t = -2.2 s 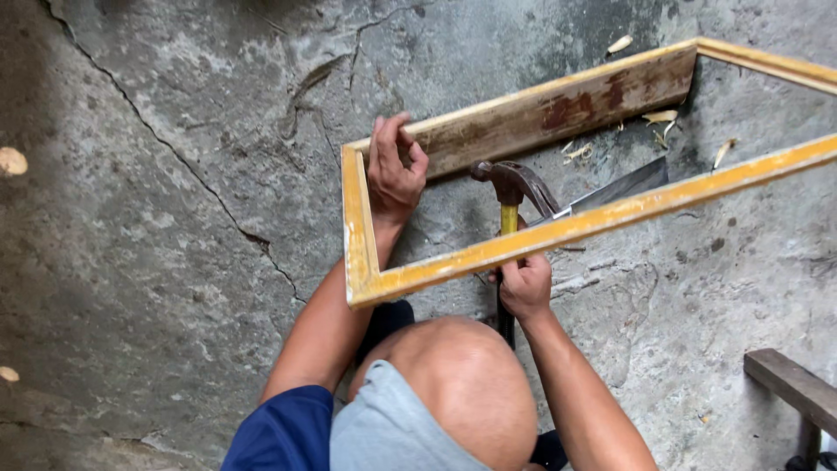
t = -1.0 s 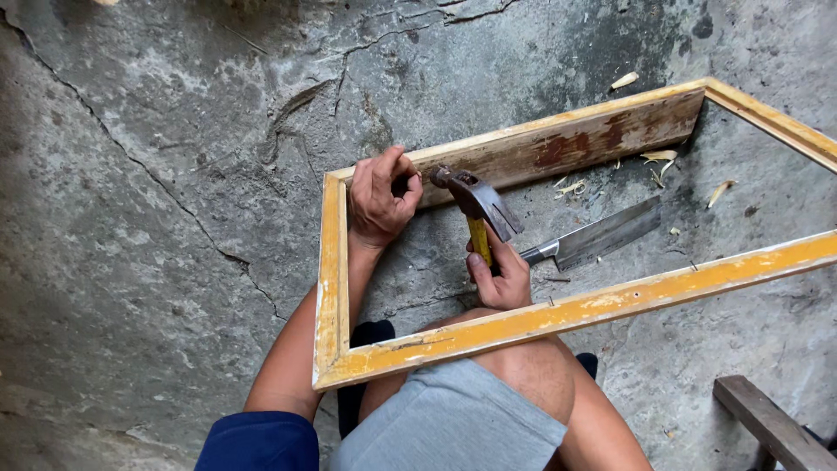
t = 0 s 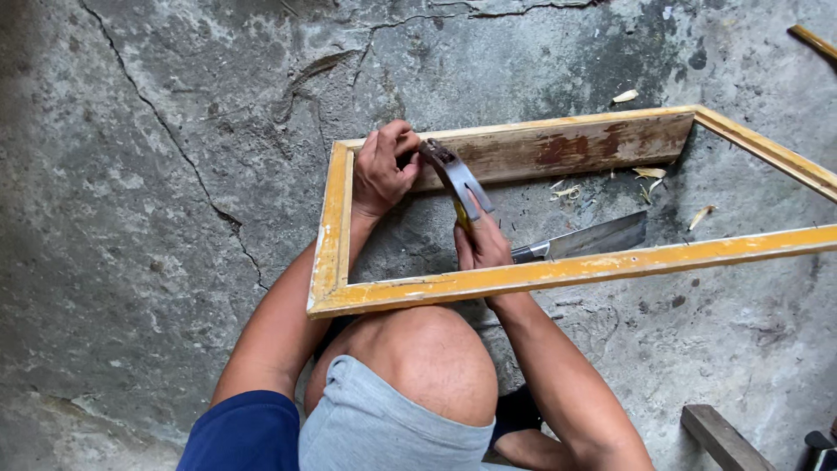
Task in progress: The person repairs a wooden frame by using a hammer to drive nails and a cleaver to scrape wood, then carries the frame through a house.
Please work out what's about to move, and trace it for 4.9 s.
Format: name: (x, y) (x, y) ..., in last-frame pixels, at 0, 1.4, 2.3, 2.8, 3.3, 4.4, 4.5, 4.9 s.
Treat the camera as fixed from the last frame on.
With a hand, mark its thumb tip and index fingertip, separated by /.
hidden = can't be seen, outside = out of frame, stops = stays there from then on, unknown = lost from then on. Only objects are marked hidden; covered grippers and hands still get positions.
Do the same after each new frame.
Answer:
yellow wooden frame with attached plank: (523, 128) (527, 132) (533, 110) (541, 114) (536, 106) (535, 113) (534, 112) (530, 108)
claw hammer with yellow and black handle: (464, 207) (493, 204) (469, 190) (481, 185) (469, 188) (474, 196) stops
left hand: (416, 151)/(403, 125) (367, 231)/(317, 186) (381, 145)/(364, 130) (377, 144)/(366, 131) (381, 144)/(367, 126) (379, 145)/(365, 134) stops
right hand: (463, 228)/(470, 198) (483, 228)/(506, 190) (465, 211)/(479, 162) (473, 210)/(489, 163) (463, 210)/(473, 170) (471, 219)/(477, 183) (465, 220)/(466, 187) (467, 216)/(472, 183)

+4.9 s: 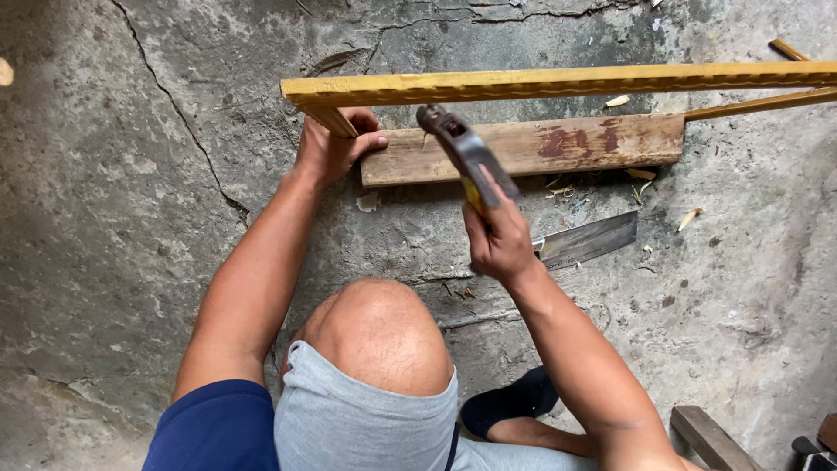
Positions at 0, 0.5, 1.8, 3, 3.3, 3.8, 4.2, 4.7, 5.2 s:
claw hammer with yellow and black handle: (475, 183) (463, 175) (467, 178) (466, 175) (465, 173) (476, 180) (467, 185) (547, 179) (565, 187)
left hand: (386, 137)/(374, 129) (386, 142)/(374, 130) (385, 138)/(374, 130) (386, 140)/(375, 128) (386, 139)/(373, 121) (386, 141)/(368, 111) (384, 144)/(369, 122) (383, 139)/(371, 128) (378, 141)/(364, 127)
right hand: (468, 204)/(474, 171) (466, 204)/(467, 168) (466, 200)/(469, 181) (465, 191)/(468, 160) (464, 189)/(469, 157) (469, 192)/(469, 165) (461, 197)/(463, 170) (529, 196)/(552, 162) (541, 206)/(551, 189)

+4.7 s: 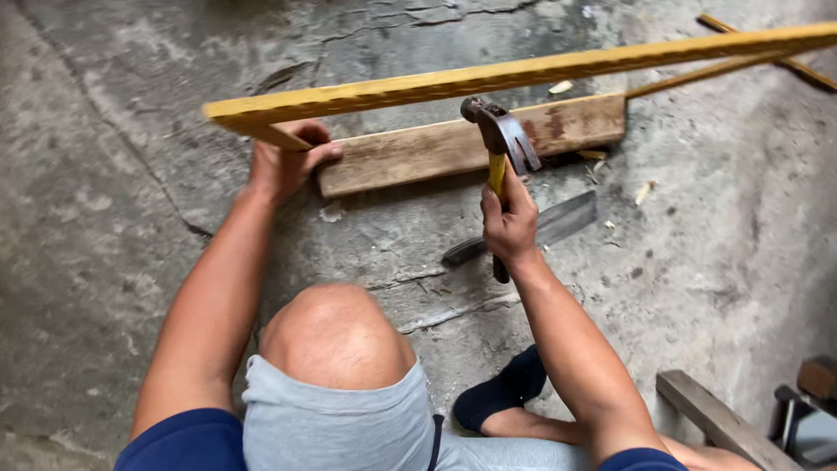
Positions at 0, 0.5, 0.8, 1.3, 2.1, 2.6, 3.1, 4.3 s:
yellow wooden frame with attached plank: (471, 111) (481, 107) (477, 109) (492, 145) (481, 83) (487, 70) (485, 54) (506, 129)
claw hammer with yellow and black handle: (497, 170) (519, 175) (534, 180) (644, 212) (664, 230) stops
left hand: (342, 149)/(329, 139) (338, 151)/(323, 139) (335, 151)/(320, 135) (321, 178)/(308, 148) (254, 45)/(237, 22) outside outside (367, 9)/(333, 58)
right hand: (489, 188)/(506, 153) (504, 196)/(512, 179) (512, 197)/(529, 167) (607, 213)/(654, 199) (579, 127)/(573, 128) (580, 120)/(578, 122) (644, 141)/(655, 118) (715, 192)/(739, 151)

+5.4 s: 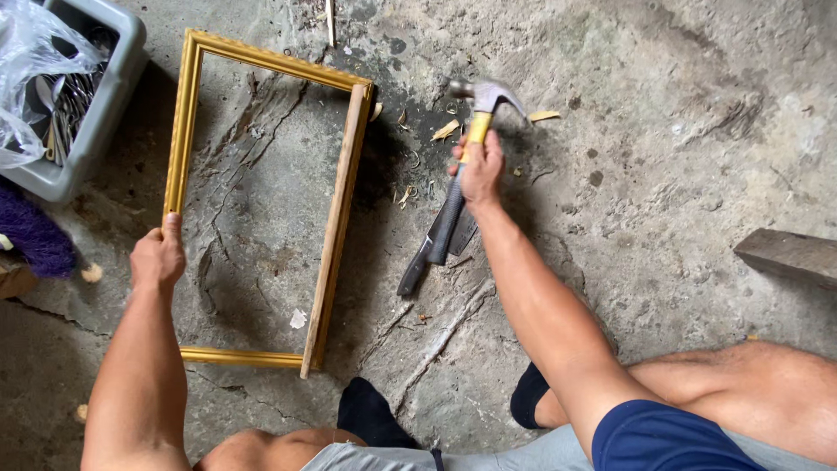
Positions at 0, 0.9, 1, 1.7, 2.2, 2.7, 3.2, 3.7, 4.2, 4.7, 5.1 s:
yellow wooden frame with attached plank: (262, 209) (270, 201) (268, 200) (262, 185) (258, 187) (261, 198) (271, 203) (261, 206) (263, 215) (249, 208) hidden
claw hammer with yellow and black handle: (475, 137) (402, 145) (402, 146) (386, 138) (383, 132) (433, 182) (430, 188) stops
left hand: (175, 216)/(175, 239) (328, 86)/(320, 58) (329, 88)/(322, 61) (328, 86)/(321, 63) (324, 89)/(319, 66) (314, 90)/(291, 51) (198, 236)/(171, 225) (195, 237)/(183, 232) (180, 257)/(170, 243) (200, 298)/(194, 277) unknown
right hand: (471, 141)/(469, 129) (405, 140)/(401, 135) (404, 141)/(401, 133) (394, 134)/(391, 126) (390, 131)/(387, 127) (433, 197)/(444, 155) (349, 211)/(380, 196) (318, 236)/(341, 227) (332, 237)/(348, 223) (389, 231)/(392, 220) outside

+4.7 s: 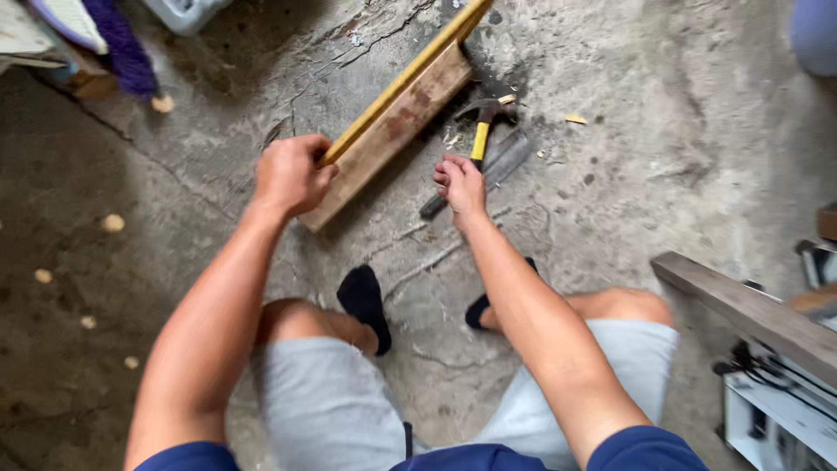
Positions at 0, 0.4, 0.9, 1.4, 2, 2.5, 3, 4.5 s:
yellow wooden frame with attached plank: (386, 118) (225, 238) hidden outside outside hidden hidden hidden
left hand: (332, 169)/(329, 152) (108, 286)/(134, 231) unknown
right hand: (444, 168)/(446, 161) (556, 371)/(547, 342) outside unknown

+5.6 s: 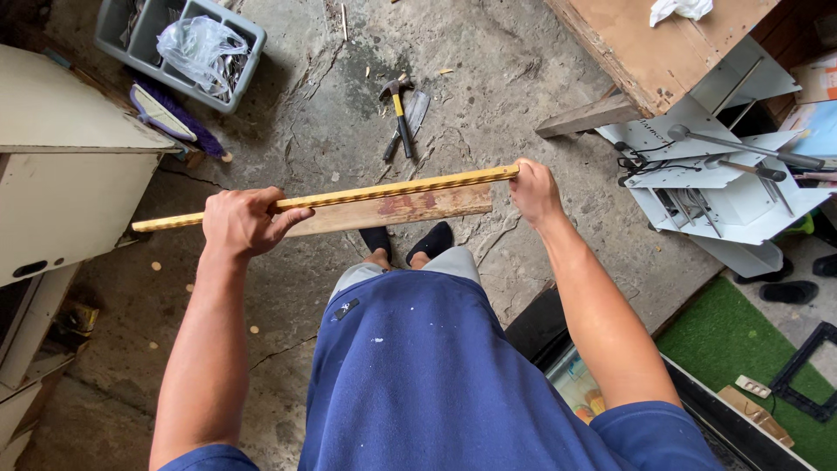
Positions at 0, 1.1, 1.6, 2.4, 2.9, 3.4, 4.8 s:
yellow wooden frame with attached plank: (360, 200) (313, 139) (294, 118) (326, 111) (336, 102) (321, 120) (297, 79)
left hand: (310, 211)/(275, 211) (275, 172)/(272, 168) (271, 141)/(262, 142) (297, 139)/(299, 147) (312, 115)/(315, 124) (308, 116)/(311, 112) (276, 140)/(272, 117)
right hand: (520, 164)/(515, 180) (374, 202)/(376, 209) (379, 215)/(381, 221) (421, 168)/(421, 166) (420, 141)/(421, 139) (327, 114)/(328, 112) (294, 147)/(299, 140)

